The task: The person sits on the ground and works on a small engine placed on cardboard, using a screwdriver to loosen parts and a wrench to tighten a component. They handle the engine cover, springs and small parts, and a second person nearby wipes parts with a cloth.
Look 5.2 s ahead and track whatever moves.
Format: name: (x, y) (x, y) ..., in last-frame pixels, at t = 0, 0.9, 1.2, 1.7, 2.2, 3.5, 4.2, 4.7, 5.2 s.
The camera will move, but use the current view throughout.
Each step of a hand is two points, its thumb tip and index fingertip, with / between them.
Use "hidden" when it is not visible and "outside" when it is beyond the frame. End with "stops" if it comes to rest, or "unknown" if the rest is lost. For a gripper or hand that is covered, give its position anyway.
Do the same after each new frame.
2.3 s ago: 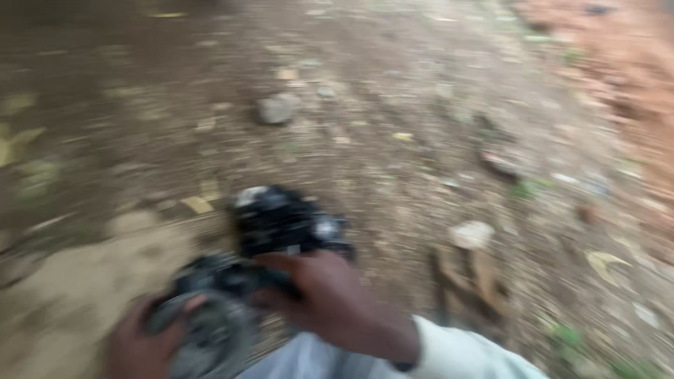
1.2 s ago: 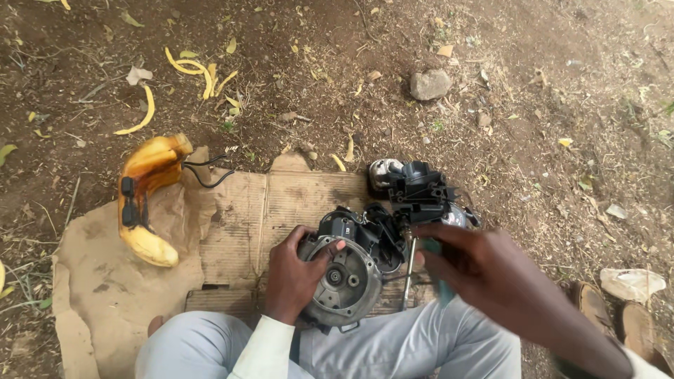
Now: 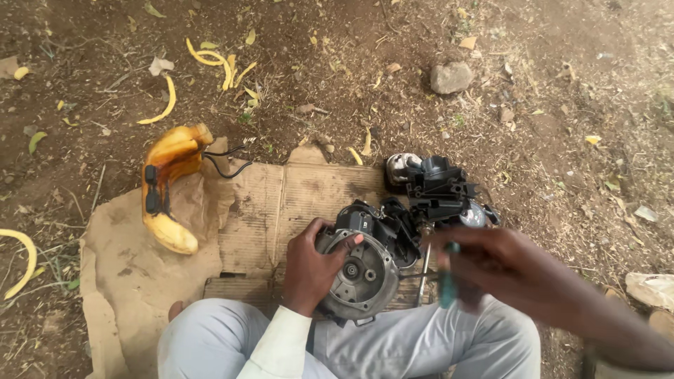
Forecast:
teal T-handle screwdriver: (444, 276) (440, 260) (448, 270) (460, 268) (451, 276) (449, 269) (445, 270) (447, 292) (448, 295)
right hand: (439, 261)/(416, 241) (457, 267)/(445, 243) (446, 271)/(433, 246) (463, 258)/(451, 241) (444, 273)/(417, 256) (444, 250)/(436, 231) (451, 299)/(444, 254) (428, 313)/(404, 302) (425, 306)/(426, 292)

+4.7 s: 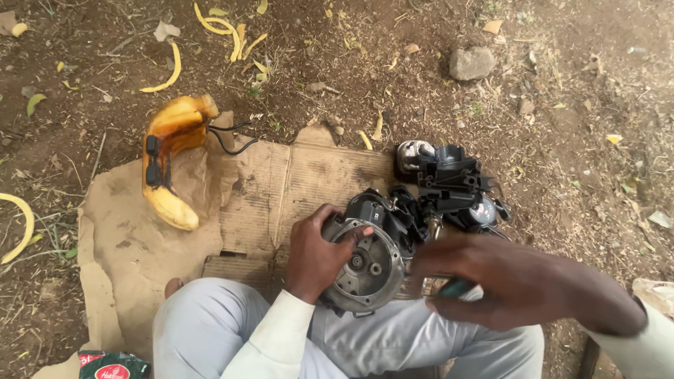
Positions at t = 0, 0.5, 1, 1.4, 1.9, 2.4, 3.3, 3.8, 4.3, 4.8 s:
teal T-handle screwdriver: (453, 287) (452, 290) (440, 275) (439, 275) (457, 283) (468, 272) (464, 294) (466, 299) (453, 323) (446, 323)
left hand: (373, 233)/(342, 219) (373, 230)/(344, 214) (370, 225)/(343, 215) (372, 225)/(345, 216) (373, 227)/(348, 220) (380, 227)/(345, 216) (380, 228)/(352, 221) (379, 230)/(350, 219) (381, 228)/(352, 217) (387, 227)/(355, 213)
right hand: (431, 307)/(407, 294) (428, 299)/(430, 285) (417, 289)/(424, 268) (418, 267)/(444, 271) (443, 273)/(452, 270) (472, 268)/(477, 250) (465, 277)/(468, 263) (470, 249)/(479, 256) (437, 290)/(453, 277) (420, 272)/(440, 282)

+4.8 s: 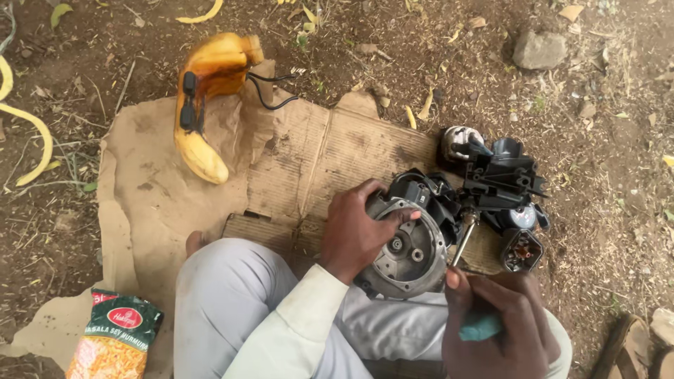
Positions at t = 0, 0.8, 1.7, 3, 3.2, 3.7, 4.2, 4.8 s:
teal T-handle screwdriver: (478, 326) (477, 296) (413, 343) (436, 281) (470, 312) (447, 310) (445, 309) (452, 315)
left hand: (421, 214)/(385, 193) (426, 215)/(392, 189) (429, 215)/(392, 185) (434, 211)/(394, 181) stops
right hand: (456, 269)/(477, 284) (462, 238)/(478, 257) (398, 315)/(408, 295) (461, 299)/(446, 259) (466, 310)/(439, 266) (461, 291)/(437, 257) (454, 312)/(435, 265) (448, 304)/(427, 257)

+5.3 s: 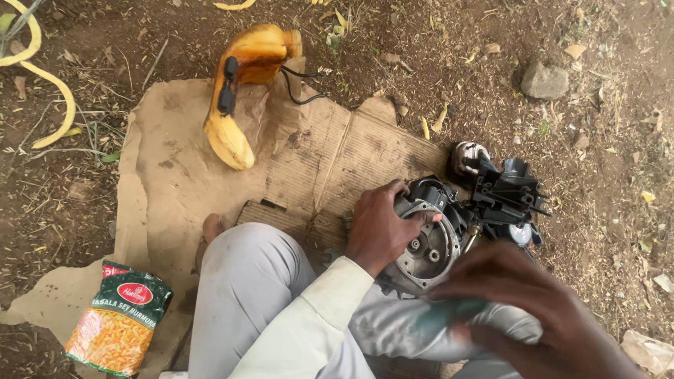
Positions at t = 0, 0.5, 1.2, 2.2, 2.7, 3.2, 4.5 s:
teal T-handle screwdriver: (449, 313) (457, 311) (464, 305) (459, 310) (472, 295) (444, 320) (456, 282)
right hand: (455, 326)/(434, 279) (456, 355)/(442, 287) (467, 293)/(451, 263) (466, 321)/(447, 274) (463, 292)/(457, 247) (454, 299)/(438, 278) (461, 308)/(452, 274)

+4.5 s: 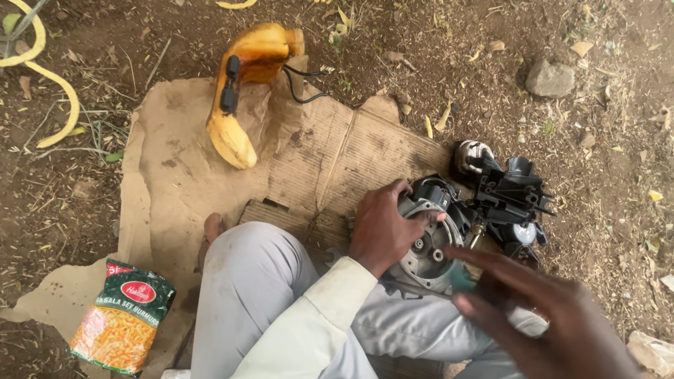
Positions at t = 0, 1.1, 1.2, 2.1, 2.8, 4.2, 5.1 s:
teal T-handle screwdriver: (459, 282) (454, 311) (461, 269) (464, 309) (443, 295) (462, 302) (462, 296)
right hand: (464, 309)/(455, 274) (456, 331)/(437, 280) (468, 296)/(455, 267) (456, 322)/(436, 277) (446, 297)/(429, 256) (465, 311)/(446, 271) (452, 305)/(436, 259)

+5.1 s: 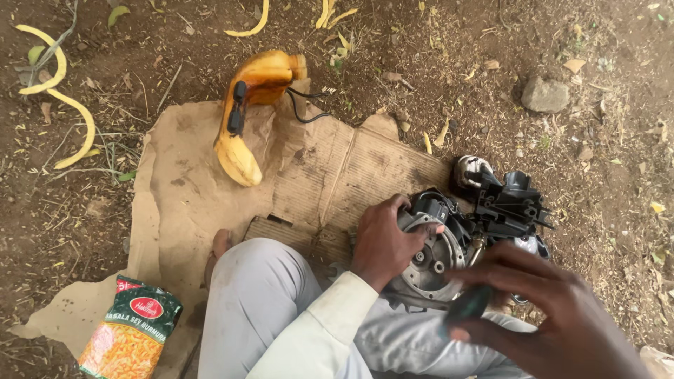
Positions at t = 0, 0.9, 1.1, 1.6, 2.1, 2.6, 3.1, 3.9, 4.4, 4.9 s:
teal T-handle screwdriver: (463, 310) (465, 314) (458, 325) (457, 312) (456, 326) (469, 309) (456, 289) (448, 324) (461, 319) (453, 318)
right hand: (454, 319)/(437, 272) (461, 333)/(445, 276) (448, 317)/(438, 290) (452, 302)/(440, 268) (441, 336)/(417, 276) (471, 324)/(452, 281) (461, 306)/(454, 265) (461, 341)/(433, 295) (466, 349)/(440, 288) (446, 342)/(422, 284)

